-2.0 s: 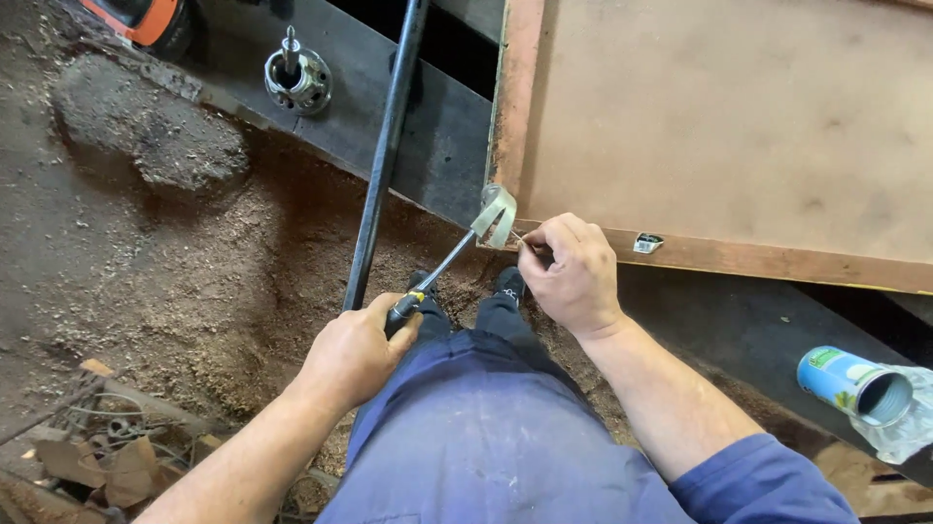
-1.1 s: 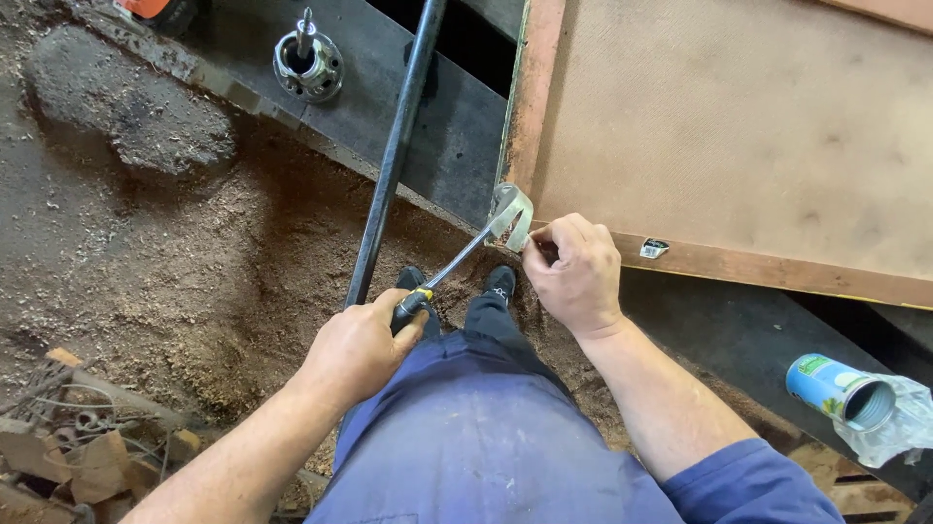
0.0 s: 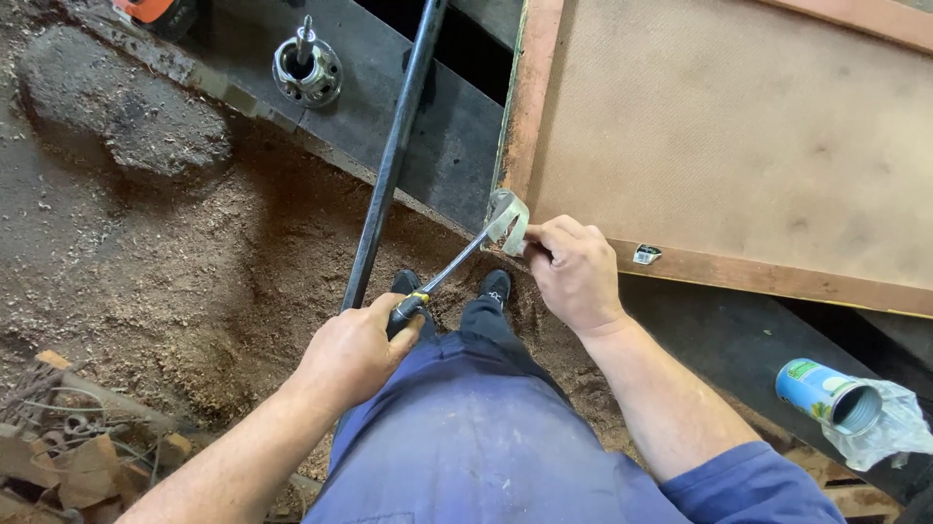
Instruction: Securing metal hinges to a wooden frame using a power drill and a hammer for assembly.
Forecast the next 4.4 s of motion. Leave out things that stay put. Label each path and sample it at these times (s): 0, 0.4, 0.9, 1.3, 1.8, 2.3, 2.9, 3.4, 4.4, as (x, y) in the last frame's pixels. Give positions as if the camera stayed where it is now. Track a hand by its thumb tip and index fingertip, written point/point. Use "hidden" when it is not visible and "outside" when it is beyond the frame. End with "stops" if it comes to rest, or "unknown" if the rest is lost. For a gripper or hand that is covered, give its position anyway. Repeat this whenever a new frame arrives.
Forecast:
claw hammer with black and yellow grip: (432, 284) (432, 284) (431, 285) (432, 285) (432, 284) (428, 318) (429, 339) stops
left hand: (416, 328)/(407, 307) (417, 326)/(408, 310) (420, 328)/(408, 313) (418, 329)/(406, 314) (416, 330)/(406, 314) (398, 366)/(385, 319) (405, 379)/(399, 322) (405, 370)/(398, 317) (402, 368)/(395, 316)
right hand: (525, 243)/(520, 236) (523, 244)/(521, 234) (528, 240)/(518, 230) (525, 240)/(518, 235) (530, 205)/(524, 191) (538, 200)/(518, 193) (541, 189)/(518, 190) stops

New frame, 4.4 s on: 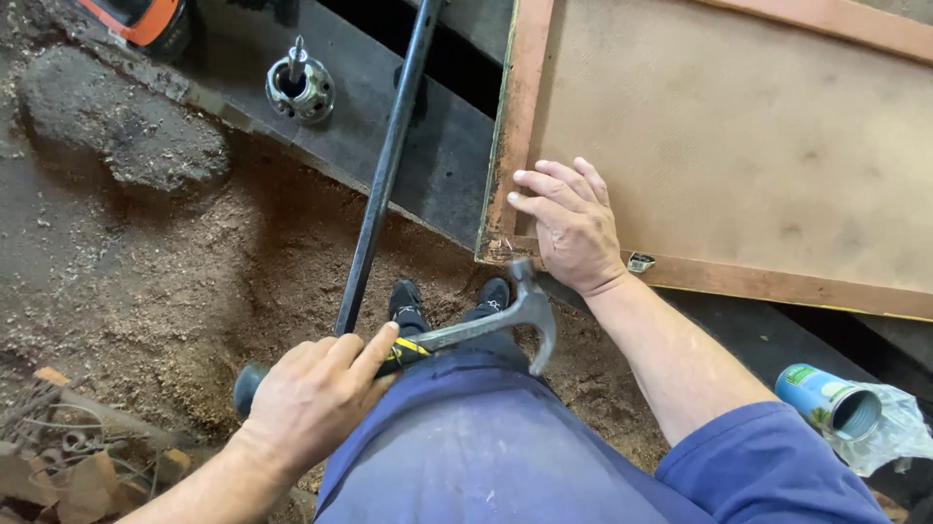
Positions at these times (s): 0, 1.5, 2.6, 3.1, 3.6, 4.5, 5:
claw hammer with black and yellow grip: (423, 344) (428, 342) (429, 340) (423, 340) (423, 341) (416, 324) (422, 340)
left hand: (397, 379)/(389, 328) (400, 383)/(395, 323) (402, 378)/(397, 323) (392, 378)/(389, 324) (397, 378)/(391, 325) (386, 365)/(382, 309) (393, 379)/(387, 324)

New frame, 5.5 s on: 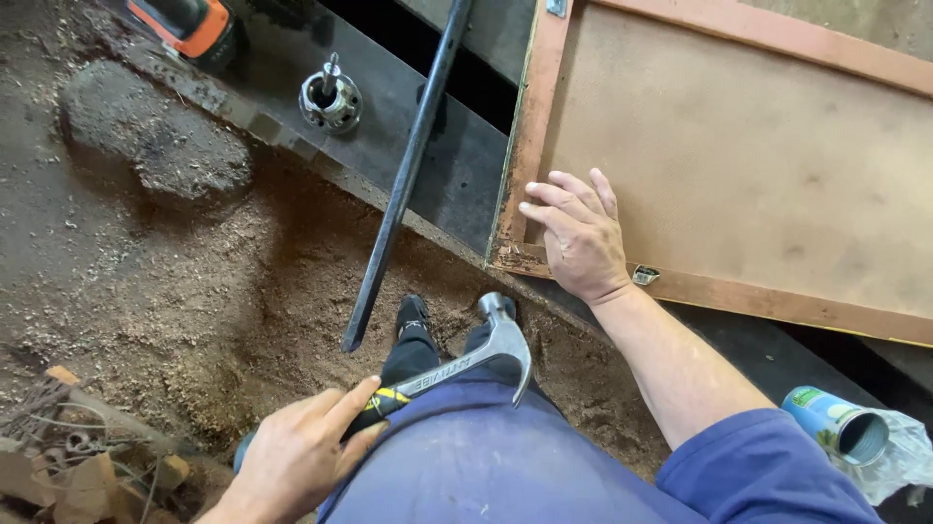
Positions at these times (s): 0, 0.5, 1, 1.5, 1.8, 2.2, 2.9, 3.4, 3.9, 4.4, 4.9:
claw hammer with black and yellow grip: (405, 390) (368, 413) (400, 333) (445, 301) (443, 301) (433, 296) (386, 265) (441, 306) (452, 310) stops
left hand: (380, 433)/(373, 379) (346, 467)/(346, 421) (385, 396)/(385, 367) (434, 353)/(426, 321) (431, 354)/(426, 320) (420, 349)/(414, 313) (411, 308)/(405, 280) (439, 354)/(422, 327) (455, 356)/(432, 334) stops
right hand: (551, 214)/(523, 211) (549, 228)/(520, 209) (555, 219)/(531, 195) (557, 215)/(540, 185) (558, 217)/(540, 183) (575, 316)/(547, 295) outside/(930, 518) (838, 441)/(850, 431) (837, 440)/(854, 450) outside outside/(863, 517)

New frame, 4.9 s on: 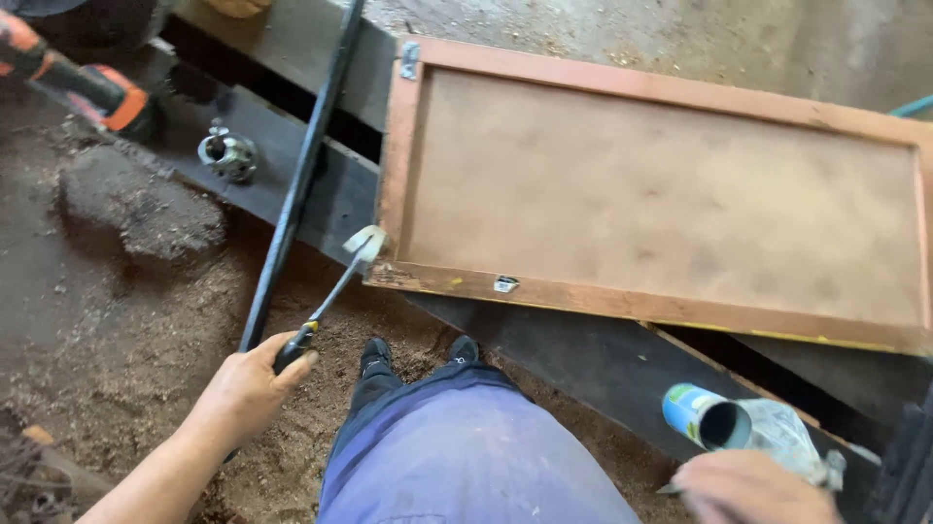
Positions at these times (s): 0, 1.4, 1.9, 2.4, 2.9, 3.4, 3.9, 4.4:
claw hammer with black and yellow grip: (318, 314) (311, 308) (293, 323) (251, 361) (254, 375) (257, 382) (256, 387) (260, 389)
small steel nail: (669, 489) (386, 260) (363, 256) (360, 253) stops
left hand: (313, 355)/(305, 343) (291, 343)/(300, 326) (277, 358)/(291, 341) (240, 395)/(256, 386) (241, 412)/(255, 397) (244, 417)/(258, 403) (244, 424)/(258, 408) (247, 426)/(258, 409)
right hand: (706, 505)/(681, 486) (395, 259)/(390, 256) (366, 258)/(365, 254) (365, 254)/(365, 254) (361, 266)/(358, 266) stops

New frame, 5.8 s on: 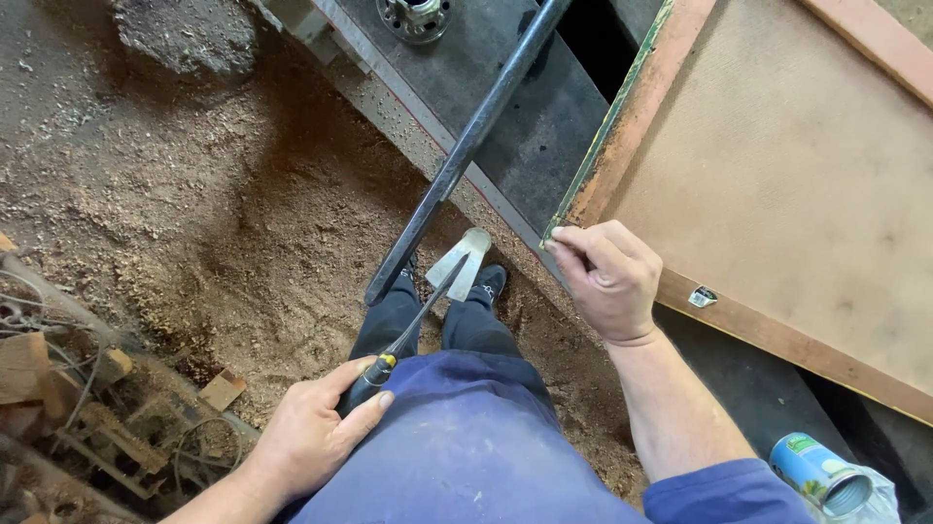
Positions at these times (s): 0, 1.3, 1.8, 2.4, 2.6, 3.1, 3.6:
claw hammer with black and yellow grip: (395, 348) (420, 347) (442, 329) (447, 331) (437, 341) (423, 357) (437, 369)
left hand: (385, 398)/(384, 366) (409, 392)/(411, 356) (438, 369)/(435, 338) (440, 366)/(438, 347) (433, 372)/(430, 354) (413, 391)/(411, 369) (436, 405)/(429, 384)
right hand: (548, 238)/(555, 237) (554, 229)/(554, 227) (560, 230)/(555, 226) (560, 236)/(558, 227) (579, 230)/(570, 225) (576, 225)/(565, 217) (608, 202)/(598, 183)

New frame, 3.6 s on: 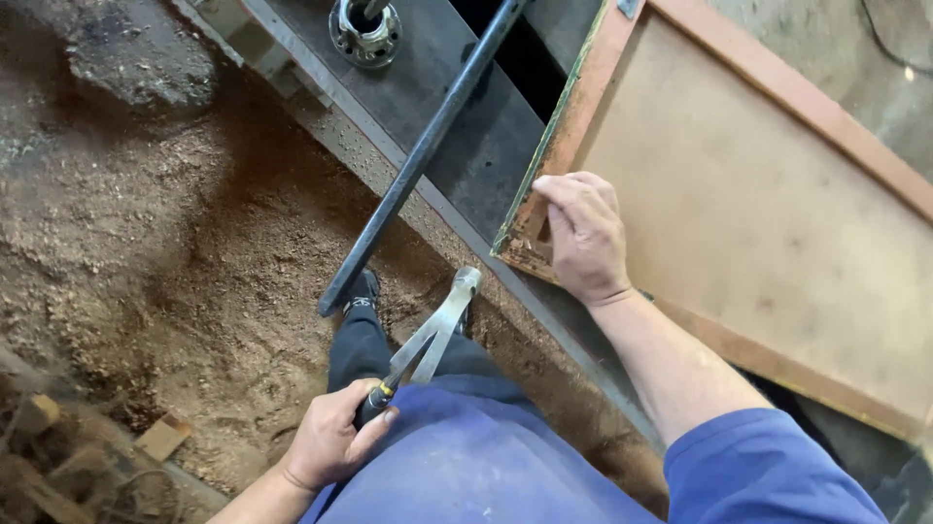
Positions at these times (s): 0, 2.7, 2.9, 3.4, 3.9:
claw hammer with black and yellow grip: (394, 378) (420, 341) (426, 363) (456, 335) (459, 332)
left hand: (393, 414)/(386, 394) (444, 374)/(430, 383) (447, 391)/(434, 396) (474, 367)/(458, 376) (479, 364)/(461, 372)
right hand: (548, 204)/(537, 187) (495, 238)/(519, 198) (546, 211)/(525, 191) stops

